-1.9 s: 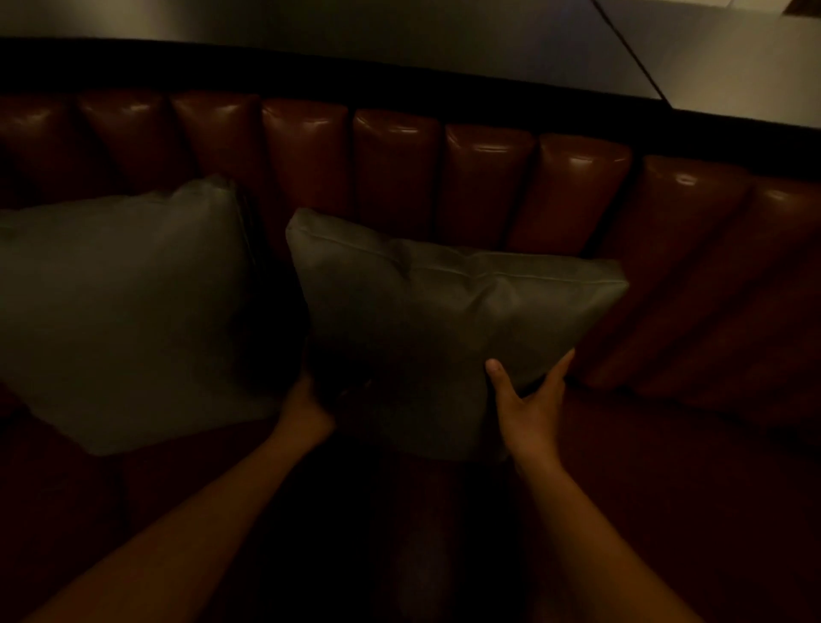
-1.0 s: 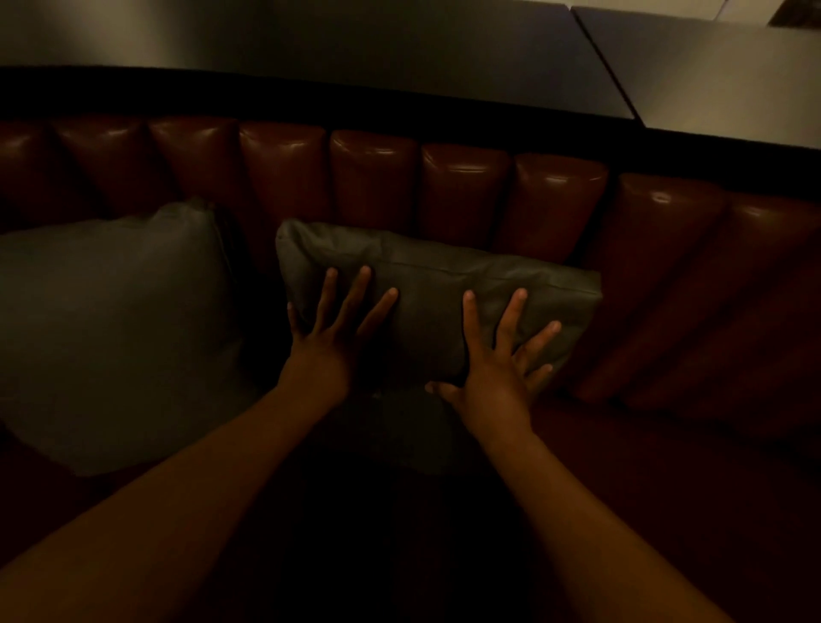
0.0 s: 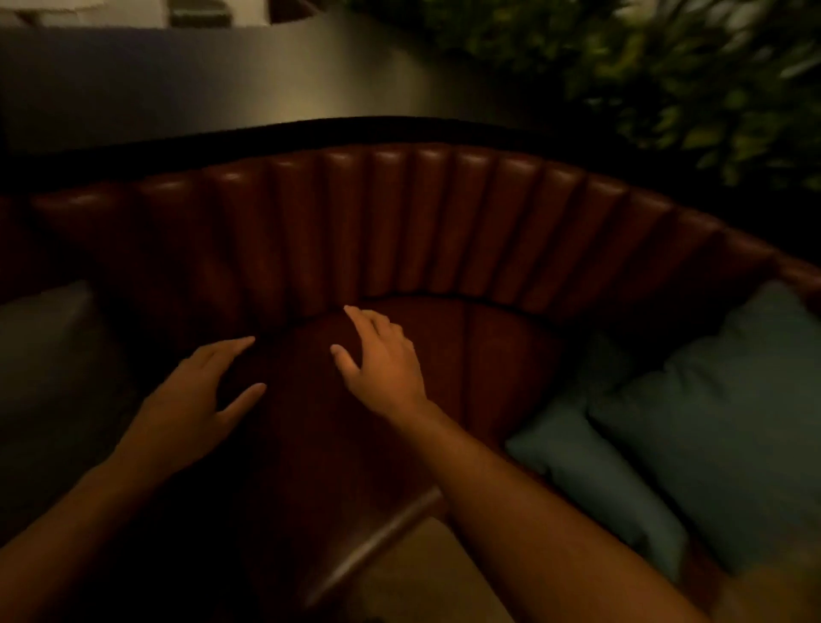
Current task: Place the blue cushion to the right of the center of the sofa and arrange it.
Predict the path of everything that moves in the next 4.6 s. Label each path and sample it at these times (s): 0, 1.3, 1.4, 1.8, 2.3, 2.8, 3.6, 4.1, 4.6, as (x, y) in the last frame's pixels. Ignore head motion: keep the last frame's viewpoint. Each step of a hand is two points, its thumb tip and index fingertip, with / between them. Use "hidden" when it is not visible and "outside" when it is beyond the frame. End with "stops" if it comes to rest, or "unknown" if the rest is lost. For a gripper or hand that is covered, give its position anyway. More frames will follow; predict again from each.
blue cushion: (731, 424) (731, 424) (736, 426) (734, 427) (579, 373) (334, 431) (324, 503) stops
left hand: (263, 392)/(260, 340) (799, 355)/(723, 308) (783, 361)/(714, 316) (773, 359)/(732, 347) (610, 299)/(580, 285) (275, 380)/(242, 380) (266, 464)/(218, 443) (306, 496)/(242, 454) (312, 504)/(272, 451)
right hand: (337, 345)/(353, 306) outside outside outside (725, 351)/(717, 369) (414, 339)/(453, 348) (311, 404)/(323, 368) (299, 458)/(304, 410) (295, 461)/(302, 415)

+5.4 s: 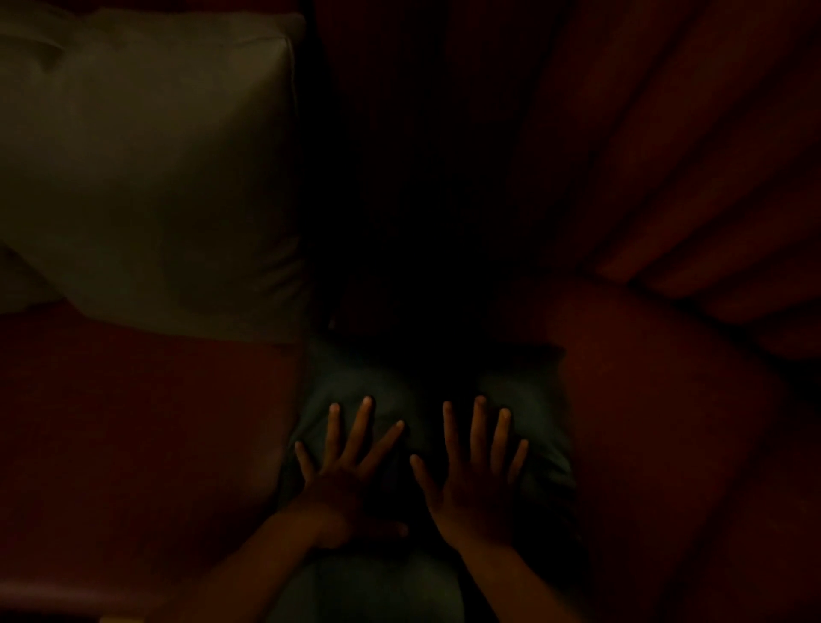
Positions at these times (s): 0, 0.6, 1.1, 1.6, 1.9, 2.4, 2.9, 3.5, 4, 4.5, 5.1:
blue cushion: (430, 495) (417, 547) (418, 482) (418, 387) (415, 377) (408, 369) (394, 351) (473, 377) (487, 407) (498, 411) (494, 403)
left hand: (405, 534)/(402, 423) (355, 511)/(340, 471) (415, 404)/(399, 364) (358, 408)/(371, 247) (329, 353)/(345, 267) (292, 334)/(301, 216) (204, 370)/(81, 188) (341, 363)/(350, 215) (390, 392)/(398, 236) (421, 314)/(417, 250) (336, 335)/(343, 198)
right hand: (418, 457)/(453, 410) (452, 472)/(481, 412) (412, 425)/(414, 249) (487, 398)/(495, 263) (472, 351)/(504, 304) (460, 358)/(474, 220) (444, 291)/(456, 263) (646, 342)/(713, 262) (456, 405)/(472, 191) (514, 330)/(569, 295) (595, 353)/(604, 195)

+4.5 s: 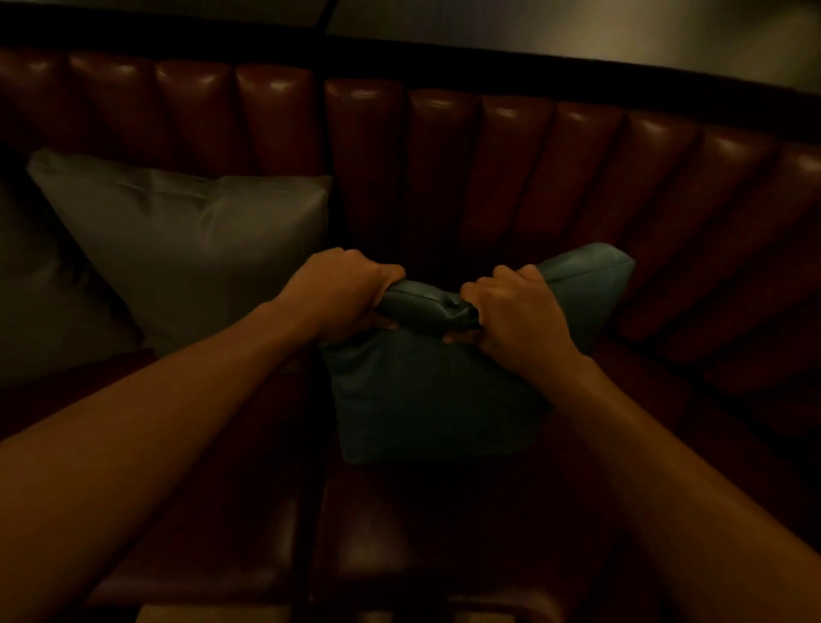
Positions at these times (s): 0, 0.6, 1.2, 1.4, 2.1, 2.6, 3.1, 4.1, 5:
blue cushion: (443, 370) (440, 360) (437, 356) (433, 348) (450, 335) (459, 347) (451, 329) (488, 268) (480, 269)
left hand: (398, 320)/(395, 289) (360, 321)/(356, 267) (358, 309)/(347, 280) (369, 275)/(363, 255) (310, 244)/(322, 273) (354, 300)/(344, 295) (348, 271)/(347, 269) (433, 232)/(380, 190) (461, 302)/(453, 213)
right hand: (448, 329)/(473, 308) (477, 328)/(490, 258) (484, 299)/(502, 300) (559, 230)/(553, 240) (615, 243)/(601, 287) (605, 310)/(587, 309) (605, 283)/(581, 295) (606, 226)/(610, 225) (471, 262)/(502, 210)

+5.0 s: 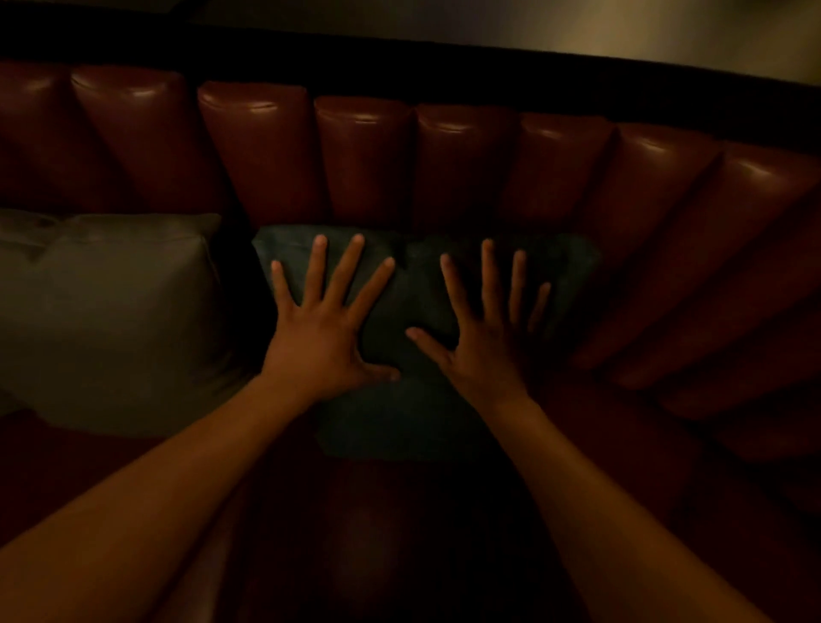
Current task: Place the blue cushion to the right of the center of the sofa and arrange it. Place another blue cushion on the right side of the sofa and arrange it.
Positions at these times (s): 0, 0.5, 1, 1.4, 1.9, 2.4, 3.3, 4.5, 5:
left hand: (399, 376)/(386, 259) (400, 361)/(383, 248) (413, 400)/(417, 294) (650, 603)/(648, 505) outside outside outside outside outside
right hand: (411, 323)/(452, 255) (420, 310)/(461, 243) (468, 371)/(515, 300) outside outside outside outside outside outside

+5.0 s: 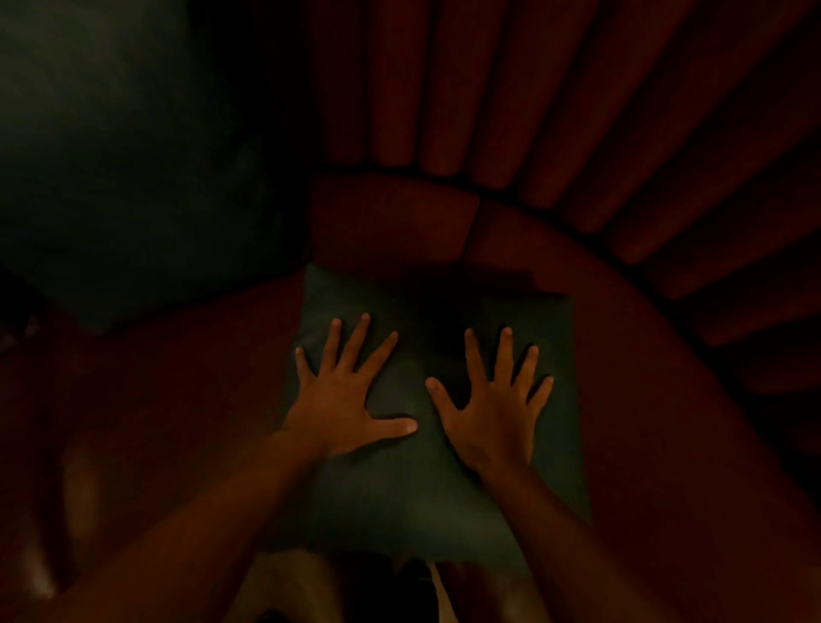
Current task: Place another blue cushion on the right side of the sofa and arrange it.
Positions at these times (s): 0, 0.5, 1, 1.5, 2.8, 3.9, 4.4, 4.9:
blue cushion: (430, 424) (432, 407) (431, 405) (425, 416) (443, 311) (441, 301) (434, 277) (424, 265)
left hand: (417, 424)/(392, 332) (419, 410)/(397, 323) (420, 406)/(398, 324) (349, 304)/(297, 305) (363, 165)/(297, 5) (238, 166)/(218, 153) (177, 125)/(209, 176) (206, 169)/(214, 161)
right hand: (434, 378)/(476, 332) (434, 370)/(471, 329) (432, 369)/(467, 331) (497, 329)/(560, 314) (414, 262)/(458, 181) (703, 162)/(692, 173) (719, 162)/(676, 219) (693, 220)/(646, 217)

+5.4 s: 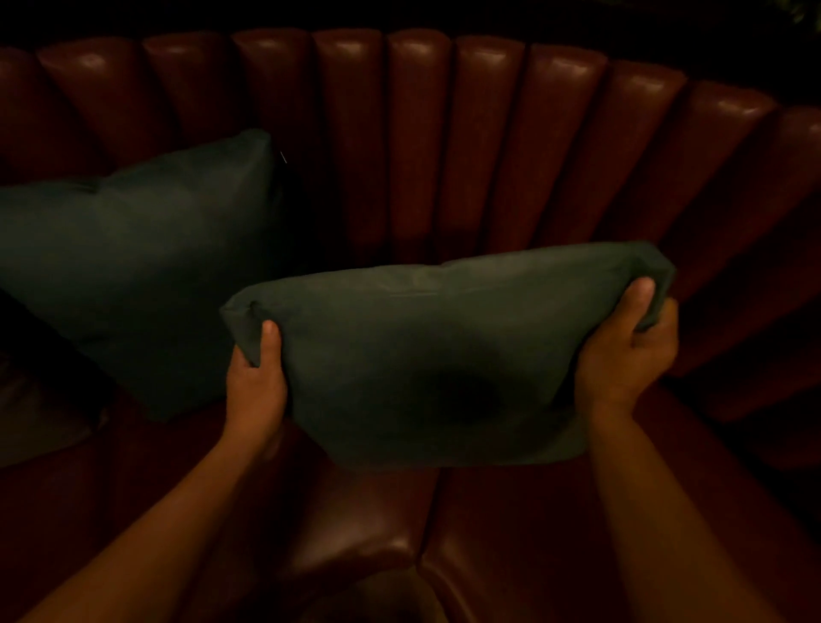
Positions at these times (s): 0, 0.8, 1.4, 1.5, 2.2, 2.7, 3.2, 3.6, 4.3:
blue cushion: (443, 360) (451, 355) (454, 342) (458, 331) (476, 341) (474, 362) (476, 357) (467, 349) (456, 330)
left hand: (268, 325)/(263, 315) (364, 266)/(344, 253) (305, 243)/(309, 246) (298, 225)/(305, 228) (476, 305)/(446, 199) (453, 323)/(420, 294) (400, 321)/(399, 271) (390, 318)/(393, 252) (388, 286)/(395, 244)
right hand: (648, 284)/(620, 302) (523, 208)/(536, 178) (610, 268)/(619, 272) (634, 256)/(635, 257) (464, 286)/(491, 191) (463, 315)/(498, 300) (549, 315)/(571, 268) (543, 303)/(561, 263) (541, 269)/(561, 261)

